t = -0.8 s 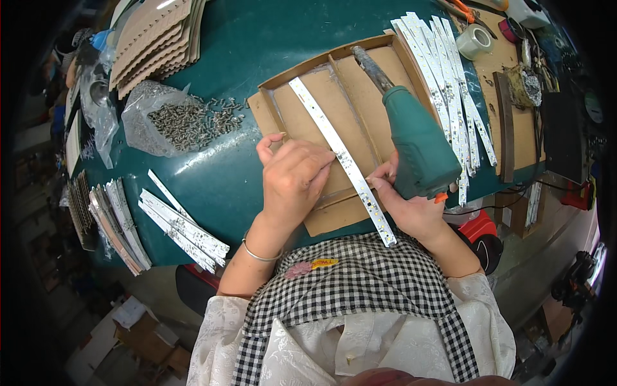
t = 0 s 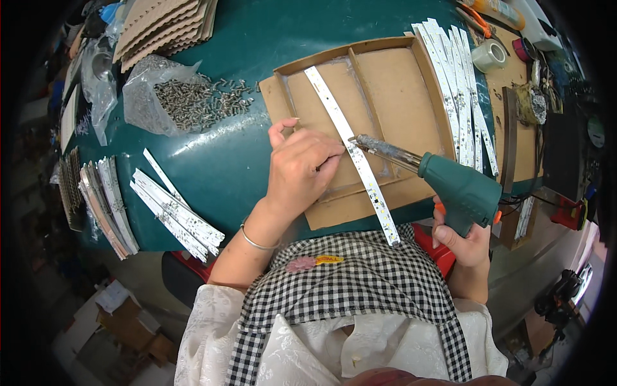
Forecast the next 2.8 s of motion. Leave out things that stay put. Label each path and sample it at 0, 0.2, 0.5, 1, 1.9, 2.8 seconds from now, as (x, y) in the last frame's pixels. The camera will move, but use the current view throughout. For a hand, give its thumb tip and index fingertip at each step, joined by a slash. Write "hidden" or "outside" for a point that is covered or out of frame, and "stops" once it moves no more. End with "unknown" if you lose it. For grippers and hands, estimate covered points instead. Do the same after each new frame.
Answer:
green soldering gun: (448, 181) (445, 181) (443, 181) (480, 172) (523, 151) (497, 123)
white LED circuit strip: (355, 152) (355, 152) (355, 152) (355, 152) (358, 152) (164, 225)
left hand: (336, 151)/(339, 152) (335, 150)/(338, 152) (334, 150)/(337, 153) (336, 151)/(339, 154) (376, 221)/(390, 208) (183, 243)/(188, 234)
right hand: (435, 231)/(443, 190) (433, 231)/(439, 197) (432, 231)/(439, 195) (461, 228)/(467, 178) (477, 165)/(500, 154) (482, 140)/(502, 129)

